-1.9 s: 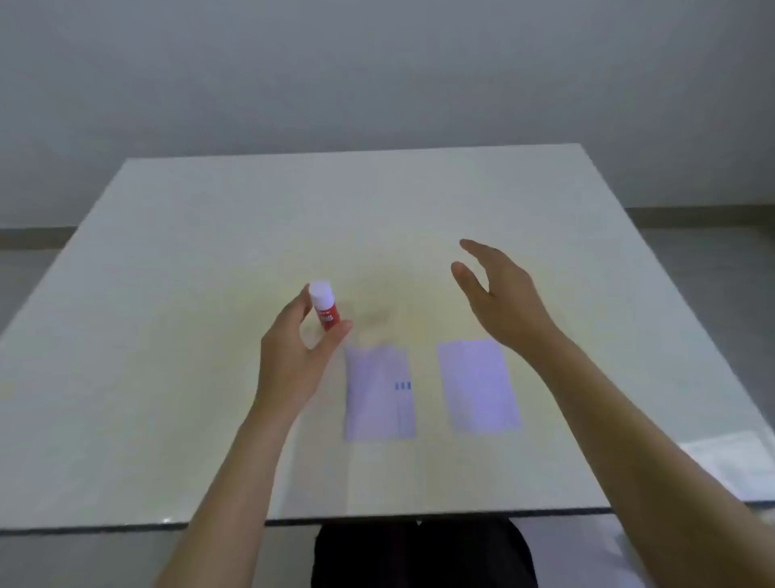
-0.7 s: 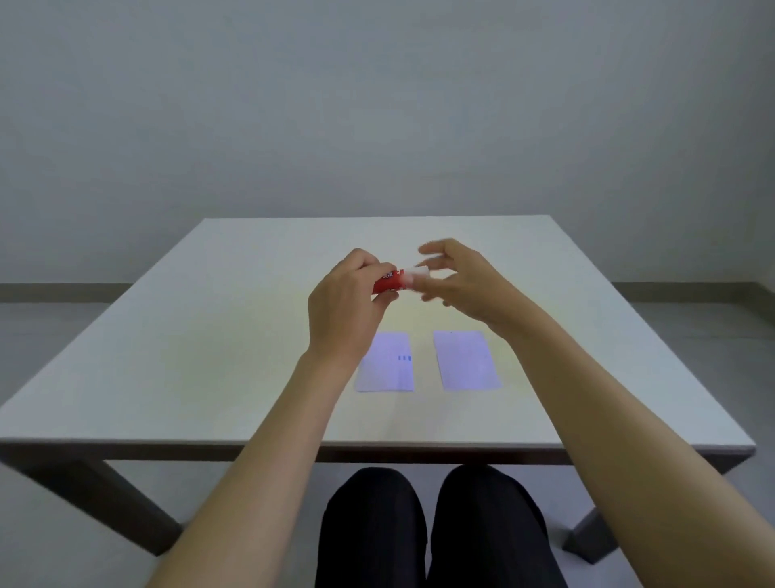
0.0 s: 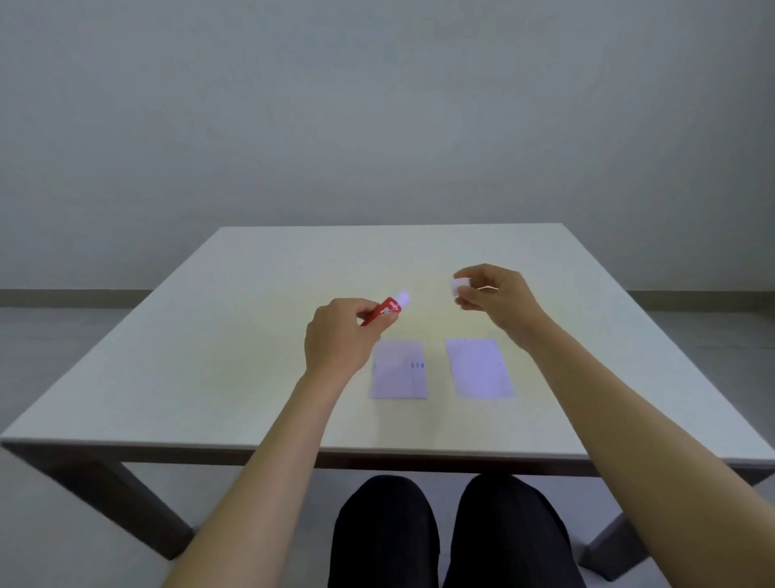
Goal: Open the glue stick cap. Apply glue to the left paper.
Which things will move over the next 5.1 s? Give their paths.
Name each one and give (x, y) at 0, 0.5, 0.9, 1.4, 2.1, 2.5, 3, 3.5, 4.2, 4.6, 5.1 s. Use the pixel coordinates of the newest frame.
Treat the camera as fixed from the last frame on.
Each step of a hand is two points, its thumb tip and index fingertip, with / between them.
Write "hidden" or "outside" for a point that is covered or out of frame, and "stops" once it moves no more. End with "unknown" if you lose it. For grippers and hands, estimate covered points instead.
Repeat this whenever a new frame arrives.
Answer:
red glue stick: (384, 310) (387, 317) (420, 295) (410, 296) (420, 309) (424, 314) (472, 316) (406, 329) (408, 340) (428, 337) (417, 343)
white glue stick cap: (460, 287) (503, 313) stops
left hand: (395, 305)/(389, 318) (390, 310)/(395, 315) (417, 286)/(423, 289) (407, 286)/(412, 283) (416, 300)/(422, 295) (420, 307)/(425, 301) (386, 339)/(382, 307) (381, 388)/(381, 330) stops
right hand: (460, 291)/(454, 282) (506, 318)/(508, 285) (431, 314)/(421, 296) (435, 296)/(420, 308) (444, 309)/(433, 343) (446, 314)/(430, 347) (472, 305)/(480, 313) (397, 333)/(399, 331) (398, 348)/(400, 344) (418, 341)/(421, 339) (406, 350)/(407, 345)

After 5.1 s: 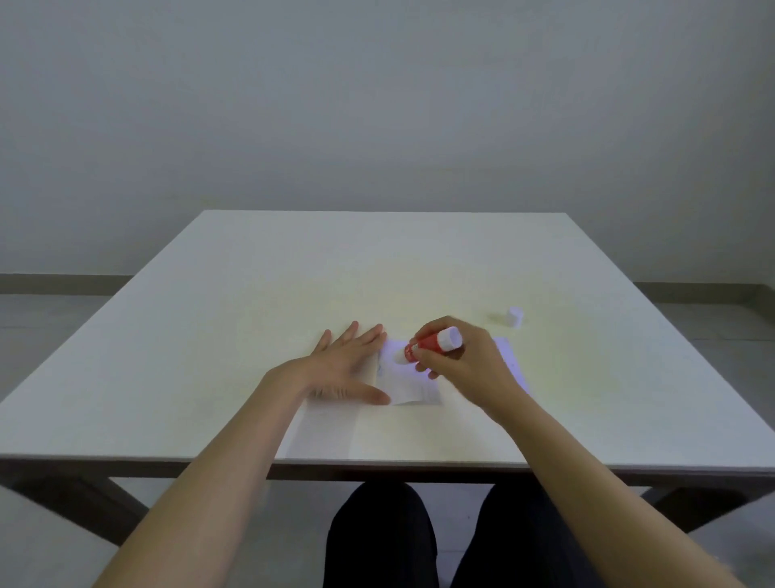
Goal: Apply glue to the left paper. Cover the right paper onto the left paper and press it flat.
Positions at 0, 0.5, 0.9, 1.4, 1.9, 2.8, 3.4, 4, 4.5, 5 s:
red glue stick: (430, 346) (448, 367) (441, 364) (417, 340) (462, 372) (422, 343) (368, 293) (361, 302) stops
paper slip with printed text: (409, 372) (409, 372) (409, 372) (409, 372) (409, 372) (409, 372) (408, 374) (389, 409) (458, 337) (478, 326)
left hand: (390, 398)/(387, 329) (386, 402)/(393, 335) (384, 403)/(394, 336) (385, 404)/(395, 335) (383, 404)/(395, 336) (411, 342)/(416, 320) (370, 272)/(363, 280) (371, 296)/(352, 274) (391, 310)/(395, 317) (454, 339)/(437, 334)
right hand: (418, 353)/(419, 348) (439, 376)/(437, 371) (433, 371)/(430, 366) (410, 344)/(413, 343) (453, 378)/(451, 375) (425, 341)/(414, 343) (382, 421)/(393, 394) (371, 500)/(388, 476) (497, 338)/(503, 337) (525, 344)/(522, 345)

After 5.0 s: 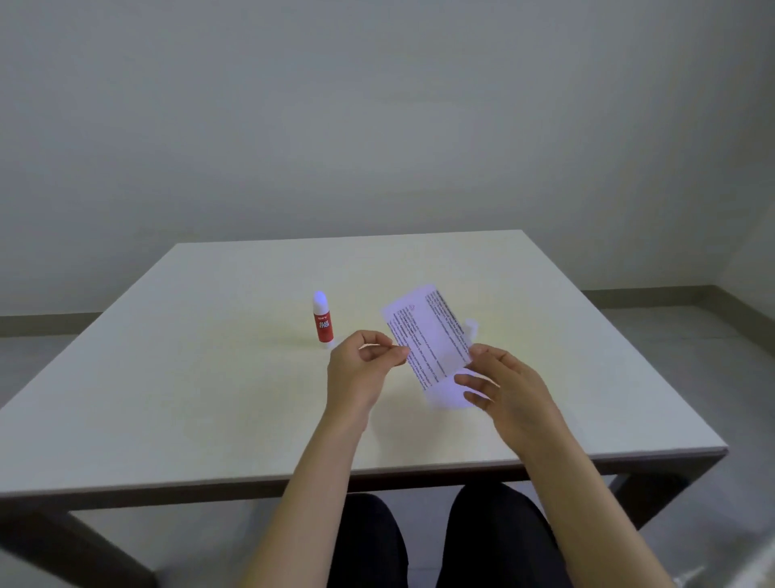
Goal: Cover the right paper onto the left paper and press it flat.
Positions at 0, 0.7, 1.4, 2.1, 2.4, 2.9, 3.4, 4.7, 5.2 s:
paper slip with printed text: (427, 337) (450, 363) (454, 369) (450, 376) (422, 384) (403, 386) stops
left hand: (406, 350)/(390, 346) (424, 362)/(398, 347) (425, 370)/(400, 352) (434, 387)/(424, 351) (404, 401)/(393, 351) (407, 409)/(395, 352) stops
right hand: (470, 350)/(467, 352) (480, 381)/(482, 388) (486, 390)/(484, 395) (469, 384)/(461, 370) (438, 391)/(437, 389) (407, 378)/(398, 354) (413, 394)/(407, 364) (398, 427)/(401, 377) (404, 382)/(413, 347)

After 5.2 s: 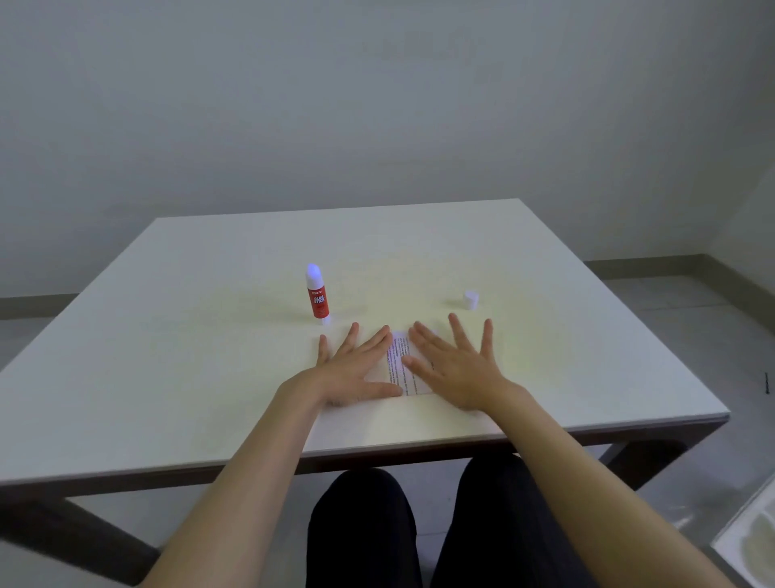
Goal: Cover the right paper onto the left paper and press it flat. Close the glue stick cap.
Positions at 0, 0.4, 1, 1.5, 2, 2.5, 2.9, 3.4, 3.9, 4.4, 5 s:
red glue stick: (318, 296) (318, 296) (318, 296) (317, 294) (390, 288) (381, 279) (386, 289) (381, 291) (376, 292) (340, 306) (366, 309)
white glue stick cap: (471, 299) (471, 299) (471, 299) (471, 299) (471, 299) (471, 299) (471, 299) (471, 299) (471, 299) (447, 296) (406, 290)
left hand: (403, 387)/(392, 329) (403, 388)/(390, 329) (394, 381)/(388, 328) (329, 295)/(314, 287) (395, 276)/(398, 270) (390, 265)/(388, 255) (393, 272)/(391, 269) (386, 269)/(378, 273) (381, 270)/(372, 279) (351, 314)/(350, 303) (379, 317)/(378, 295)
right hand: (404, 357)/(412, 321) (412, 375)/(418, 331) (402, 414)/(408, 353) (401, 403)/(404, 342) (411, 289)/(372, 318) (420, 284)/(393, 290) (387, 328)/(406, 320) (381, 329)/(407, 320) (387, 325)/(406, 329) (466, 310)/(464, 278) (407, 300)/(407, 275)

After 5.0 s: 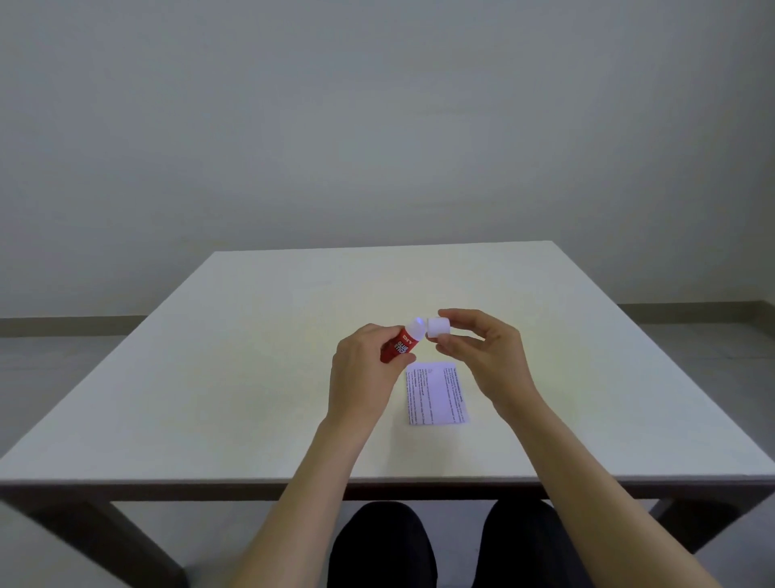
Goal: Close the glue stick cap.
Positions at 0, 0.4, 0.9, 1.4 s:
red glue stick: (400, 343) (411, 353) (409, 353) (369, 322)
white glue stick cap: (438, 327) (433, 343) (432, 346) (371, 299)
left hand: (411, 351)/(412, 330) (420, 357)/(419, 344) (419, 357)/(419, 346) (381, 327)/(366, 319)
right hand: (439, 337)/(439, 313) (444, 349)/(433, 328) (433, 339)/(448, 356) (463, 330)/(452, 375)

